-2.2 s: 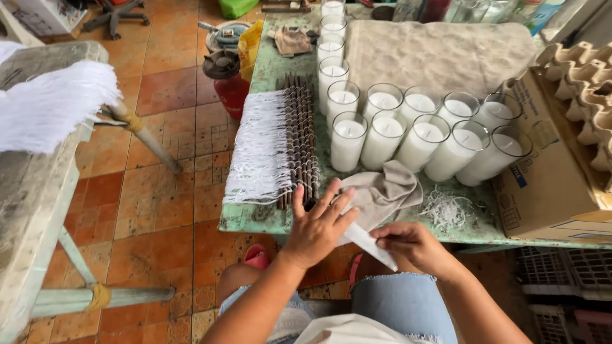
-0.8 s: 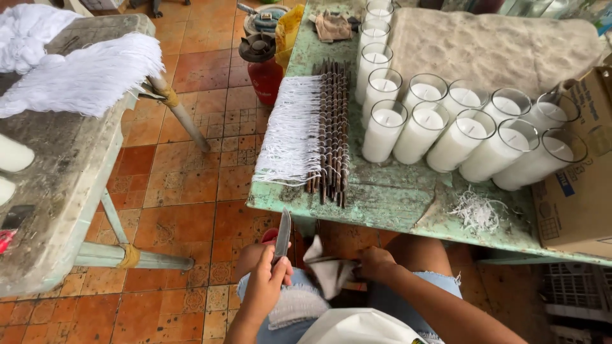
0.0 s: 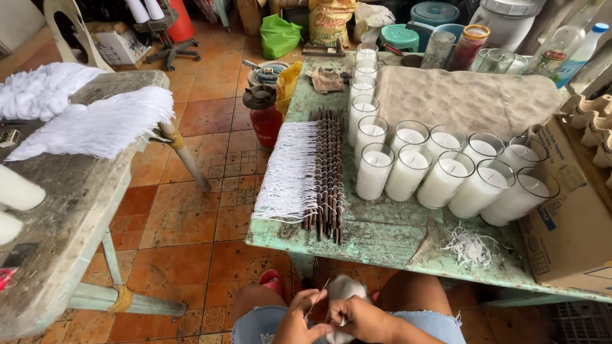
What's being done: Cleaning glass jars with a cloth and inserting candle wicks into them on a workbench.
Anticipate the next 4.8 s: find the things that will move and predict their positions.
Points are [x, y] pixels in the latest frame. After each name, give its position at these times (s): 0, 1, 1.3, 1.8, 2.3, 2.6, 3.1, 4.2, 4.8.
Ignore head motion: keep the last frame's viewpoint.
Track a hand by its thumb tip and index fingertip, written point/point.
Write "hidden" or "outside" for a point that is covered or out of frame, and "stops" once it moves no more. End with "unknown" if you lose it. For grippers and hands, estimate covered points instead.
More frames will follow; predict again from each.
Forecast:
knife with dark handle: [318, 294] [343, 231] [323, 217] [317, 88] [370, 79] [372, 85] [373, 89] [383, 81] [384, 83]
small beige wiping cloth: [344, 298] [382, 259] [382, 238] stops
left hand: [330, 327]/[324, 291] [334, 246]/[343, 239] [303, 210]/[297, 183] [338, 96]/[343, 90] [377, 93]/[383, 90] [378, 99]/[384, 97] [374, 99]/[378, 98] [376, 91]/[379, 92] [374, 91]/[378, 95]
right hand: [333, 329]/[342, 323] [373, 221]/[365, 200] [367, 221]/[369, 222] [369, 202]/[351, 203] [373, 202]/[353, 198] [372, 204]/[353, 199] stops

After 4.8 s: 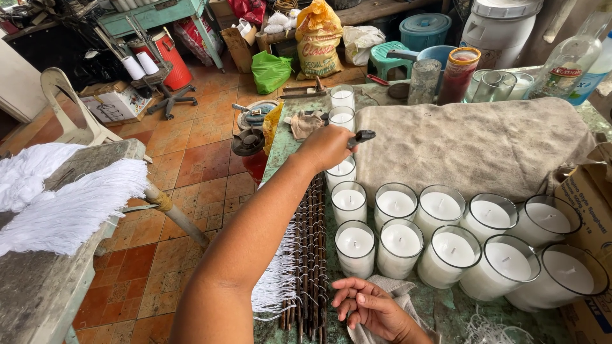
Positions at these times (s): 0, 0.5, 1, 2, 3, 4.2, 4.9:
knife with dark handle: [357, 140] [300, 194] [319, 304] [351, 136] [341, 196] [351, 124] [365, 135]
left hand: [347, 150]/[351, 154] [321, 199]/[324, 192] [344, 283]/[346, 273] [346, 146]/[348, 149] [359, 197]/[360, 187] [342, 140]/[345, 144] [351, 149]/[354, 151]
right hand: [355, 298]/[334, 285] [350, 300]/[342, 295] [376, 305]/[375, 308] [351, 322]/[355, 326] [376, 303]/[373, 281] [353, 309]/[354, 308] [354, 308]/[355, 310]

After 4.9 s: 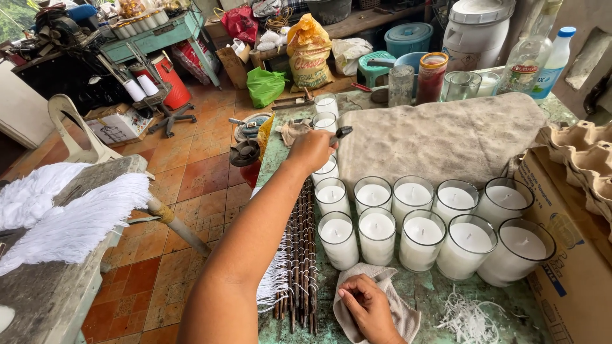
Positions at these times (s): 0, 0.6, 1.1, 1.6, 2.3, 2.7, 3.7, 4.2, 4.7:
knife with dark handle: [338, 135] [326, 126] [284, 280] [280, 284] [286, 272] stops
left hand: [331, 149]/[334, 150] [331, 143]/[332, 143] [299, 273]/[304, 268] [289, 273]/[271, 249] [313, 159]/[302, 163] [306, 162]/[303, 165] [312, 159]/[303, 144] [302, 160]/[306, 159] [313, 159]/[306, 164]
right hand: [340, 291]/[341, 293] [342, 289]/[343, 291] [341, 299]/[341, 310] [340, 297]/[337, 289] stops

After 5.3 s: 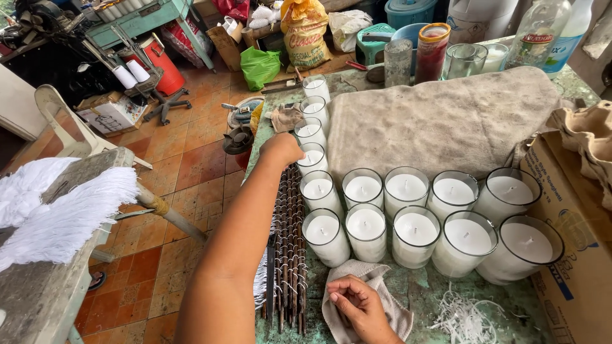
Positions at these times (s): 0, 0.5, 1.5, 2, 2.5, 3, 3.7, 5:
glass jar with white candle: [310, 132] [310, 132] [310, 132] [310, 132] [310, 132] [310, 132] [316, 135] [321, 309]
left hand: [302, 155]/[292, 161] [300, 154]/[294, 154] [292, 152]/[293, 156] [295, 150]/[302, 158] [302, 147]/[302, 152] [290, 137]/[295, 137] [318, 137]/[308, 122] [313, 304]/[298, 291]
right hand: [332, 296]/[328, 286] [331, 296]/[327, 287] [332, 296]/[328, 287] [332, 296]/[327, 287] [332, 294]/[327, 286] [332, 296]/[328, 287] [332, 295]/[329, 286] [384, 292]/[376, 271]

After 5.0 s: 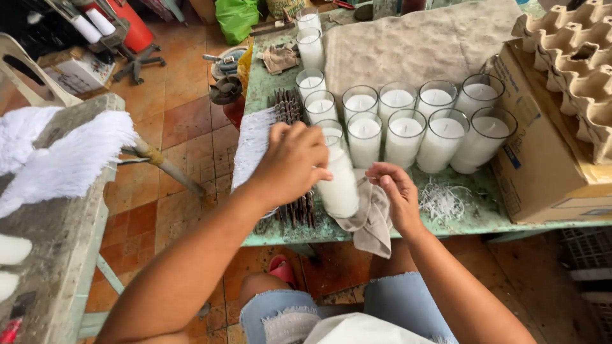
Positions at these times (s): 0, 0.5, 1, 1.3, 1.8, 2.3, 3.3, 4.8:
knife with dark handle: hidden hidden [274, 191] [272, 192] [271, 188] [240, 184] [253, 239] [303, 180]
glass jar with white candle: [336, 183] [348, 195] [350, 191] [351, 192] [351, 191] [349, 193] [366, 203] [336, 187]
left hand: [330, 179]/[318, 168] [314, 208]/[301, 182] [282, 214]/[272, 210] [281, 217]/[271, 208] [276, 222]/[268, 204] [272, 218]/[252, 193] [282, 220]/[290, 217] [328, 178]/[328, 175]
right hand: [383, 175]/[375, 164] [337, 216]/[356, 172] [335, 213]/[358, 172] [335, 214]/[358, 173] [334, 214]/[357, 173] [334, 214]/[356, 174] [356, 226]/[375, 176] [320, 206]/[336, 163]

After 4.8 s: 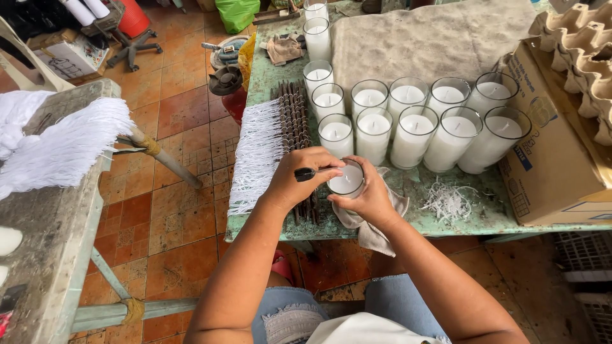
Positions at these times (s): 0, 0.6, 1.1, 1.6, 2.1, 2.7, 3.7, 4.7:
knife with dark handle: [316, 173] [326, 177] [342, 164] [350, 168] [298, 135] [249, 222] [321, 214] [327, 223]
glass jar with white candle: [345, 182] [346, 180] [341, 179] [341, 179] [345, 181] [351, 193] [357, 193] [357, 197]
left hand: [341, 172]/[341, 169] [348, 170]/[342, 172] [342, 164]/[335, 164] [342, 169]/[336, 165] [330, 146]/[330, 142] [267, 210]/[272, 204] [327, 204]/[337, 191] [332, 208]/[341, 192]
right hand: [329, 201]/[347, 157] [330, 200]/[346, 157] [326, 197]/[345, 155] [326, 196]/[343, 156] [331, 205]/[347, 158] [356, 210]/[340, 160] [331, 209]/[363, 170] [333, 206]/[365, 173]

